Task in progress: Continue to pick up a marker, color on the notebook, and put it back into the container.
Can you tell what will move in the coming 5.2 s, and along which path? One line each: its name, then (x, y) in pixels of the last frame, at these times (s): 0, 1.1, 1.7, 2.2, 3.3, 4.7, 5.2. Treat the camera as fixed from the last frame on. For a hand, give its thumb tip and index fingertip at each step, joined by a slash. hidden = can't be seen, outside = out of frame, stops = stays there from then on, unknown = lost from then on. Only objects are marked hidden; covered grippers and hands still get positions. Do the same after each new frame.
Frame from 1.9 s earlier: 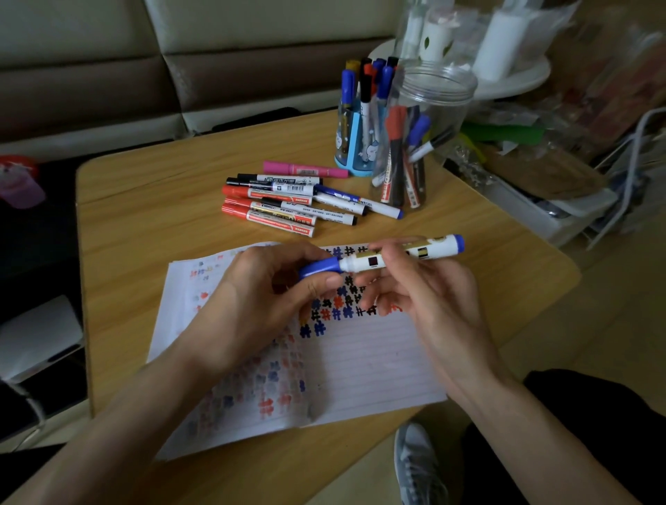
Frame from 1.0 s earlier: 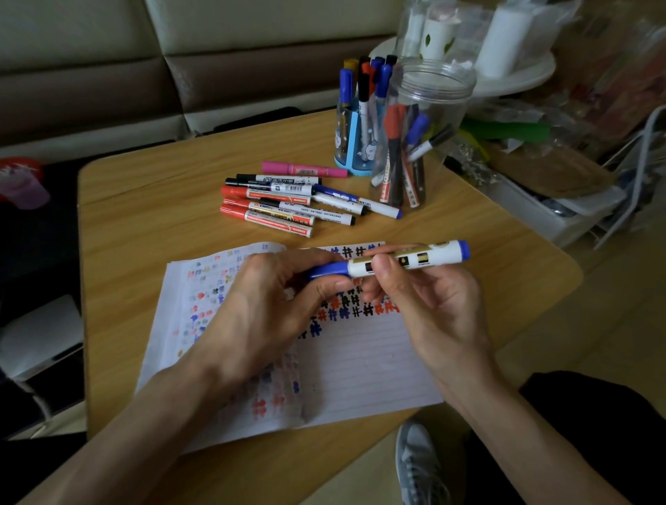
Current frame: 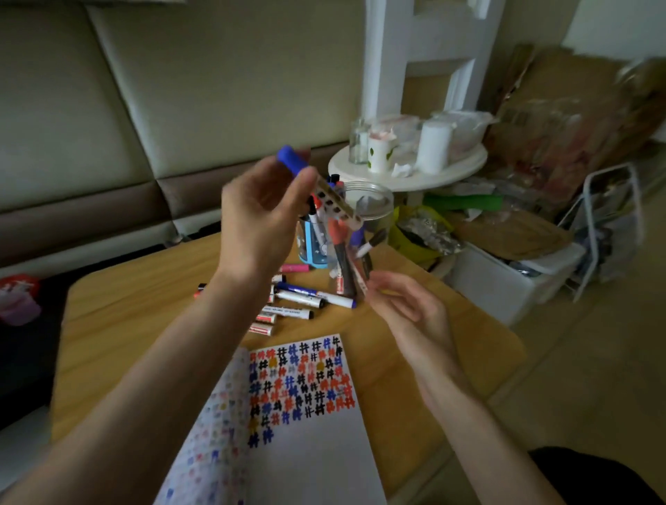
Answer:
thick white marker with blue cap and gold label: (321, 188) (356, 256) stops
slim red-capped marker with red stripe: (255, 328) (255, 328) (221, 317) (287, 337) (326, 345) (326, 356) (321, 368)
left hand: (312, 171)/(309, 153) (252, 305)/(262, 281) (206, 322)/(210, 310) (269, 363)/(269, 337) (270, 375)/(279, 368) (229, 391)/(236, 376) (248, 396)/(253, 372)
right hand: (368, 297)/(370, 280) (362, 311)/(363, 290) (312, 338)/(309, 322) (288, 336)/(290, 334) (291, 356)/(286, 374) (279, 381)/(283, 378) (272, 395)/(275, 396)

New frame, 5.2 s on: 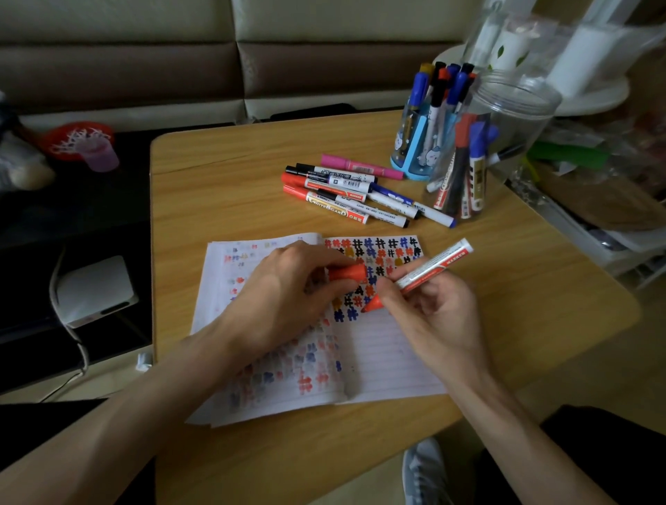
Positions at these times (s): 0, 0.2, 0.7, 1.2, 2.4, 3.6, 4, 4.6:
slim red-capped marker with red stripe: (418, 276) (416, 277) (414, 279) (416, 278) (420, 271) (431, 241) (470, 146) (531, 75)
left hand: (357, 281)/(361, 260) (353, 286)/(359, 265) (349, 287)/(353, 265) (351, 286)/(355, 266) (368, 291)/(370, 270) (398, 253)/(402, 242) (469, 127)/(462, 128) (556, 42)/(545, 24)
right hand: (378, 287)/(384, 288) (375, 287)/(384, 288) (373, 292)/(382, 294) (375, 290)/(384, 295) (390, 281)/(393, 270) (477, 244)/(461, 233) (499, 221)/(503, 206) (519, 219)/(526, 199)

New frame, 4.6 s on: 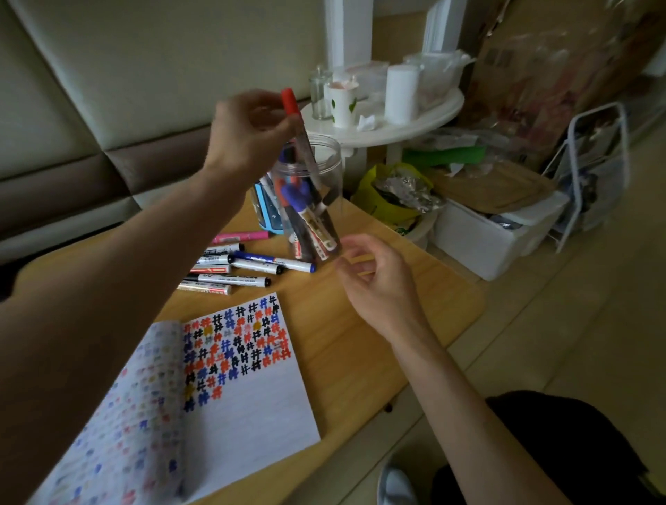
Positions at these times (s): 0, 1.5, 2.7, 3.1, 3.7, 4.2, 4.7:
slim red-capped marker with red stripe: (303, 141) (313, 210) stops
red-capped whiteboard marker with large lettering: (198, 287) (205, 292) (262, 318) (261, 321) (284, 327) (265, 341) (267, 342)
left hand: (297, 118)/(290, 104) (192, 292)/(194, 280) (214, 357)/(211, 384) (215, 356)/(225, 366) (192, 365)/(207, 365) (196, 371)/(209, 352) (197, 375)/(211, 354)
right hand: (337, 259)/(340, 239) (283, 290)/(281, 274) (232, 327)/(231, 342) (220, 333)/(227, 344) (247, 349)/(249, 353) (223, 361)/(231, 360) (226, 359)/(232, 364)

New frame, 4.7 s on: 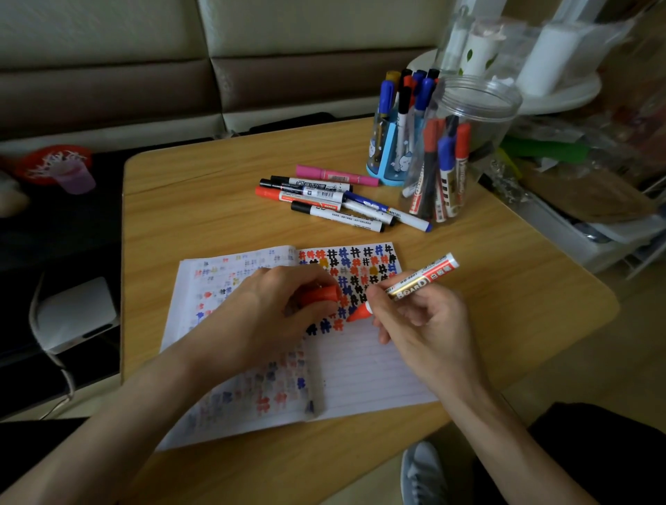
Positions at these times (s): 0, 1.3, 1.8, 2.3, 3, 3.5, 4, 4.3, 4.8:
red-capped whiteboard marker with large lettering: (404, 287) (402, 289) (404, 286) (418, 275) (400, 277) (403, 219) (431, 87) (464, 57) (487, 162)
clear plastic jar: (461, 149) (461, 149) (461, 149) (461, 149) (461, 149) (461, 149) (460, 147) (463, 154) (476, 184)
left hand: (336, 302)/(343, 285) (339, 296)/(339, 289) (330, 297)/(340, 279) (332, 306)/(340, 287) (354, 287)/(367, 269) (392, 217)/(392, 210) (434, 40)/(437, 39) (473, 14)/(467, 25) (500, 112)/(498, 94)
right hand: (372, 293)/(371, 301) (369, 297)/(372, 310) (371, 294)/(374, 303) (384, 281)/(380, 278) (375, 289)/(374, 280) (452, 208)/(458, 190) (425, 169)/(490, 134) (428, 181)/(484, 149) (437, 210)/(499, 171)

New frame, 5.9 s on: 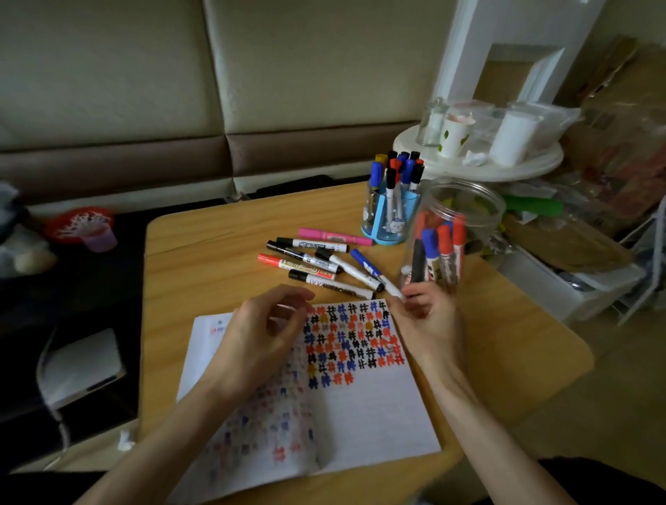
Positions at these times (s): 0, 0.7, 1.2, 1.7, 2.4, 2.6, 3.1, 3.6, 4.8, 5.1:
slim blue and white marker: (379, 276) (405, 293) (424, 315) (427, 326) (419, 324) (413, 330) (411, 338) (407, 339) (411, 338) (426, 332)
left hand: (304, 309)/(315, 296) (333, 323)/(344, 308) (384, 339)/(390, 300) (393, 349)/(386, 346) (339, 346)/(340, 336) (335, 343)/(336, 332) (337, 346)/(339, 333) (336, 349)/(339, 335) (327, 355)/(339, 335) (334, 361)/(341, 339)
right hand: (390, 301)/(398, 295) (414, 314)/(427, 302) (457, 322)/(465, 312) (420, 325)/(412, 344) (402, 330)/(393, 337) (381, 343)/(378, 343) (375, 349)/(374, 355) (367, 353)/(370, 361) (370, 353)/(372, 358) (385, 340)/(383, 338)

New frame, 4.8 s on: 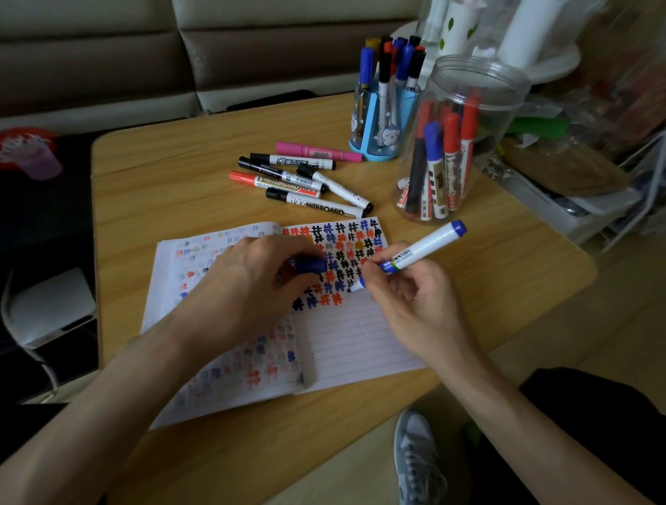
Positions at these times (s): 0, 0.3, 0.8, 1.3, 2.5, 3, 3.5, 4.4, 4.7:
slim blue and white marker: (408, 255) (425, 246) (397, 245) (406, 250) hidden hidden hidden hidden hidden
white whiteboard marker with black cap: (316, 203) (316, 203) (316, 203) (316, 203) (316, 203) (316, 203) (317, 204) (352, 226) (391, 248)
left hand: (314, 274)/(328, 252) (322, 280)/(330, 256) (331, 263)/(337, 245) (334, 258)/(351, 243) outside (367, 262)/(384, 244) (287, 247)/(299, 232) (312, 236)/(320, 231) (357, 268)/(348, 284)
right hand: (363, 270)/(365, 275) (380, 254)/(378, 252) (382, 246)/(367, 239) (395, 249)/(368, 252) outside (478, 247)/(477, 233) (334, 216)/(341, 198) (392, 220)/(388, 214) (385, 241)/(375, 263)

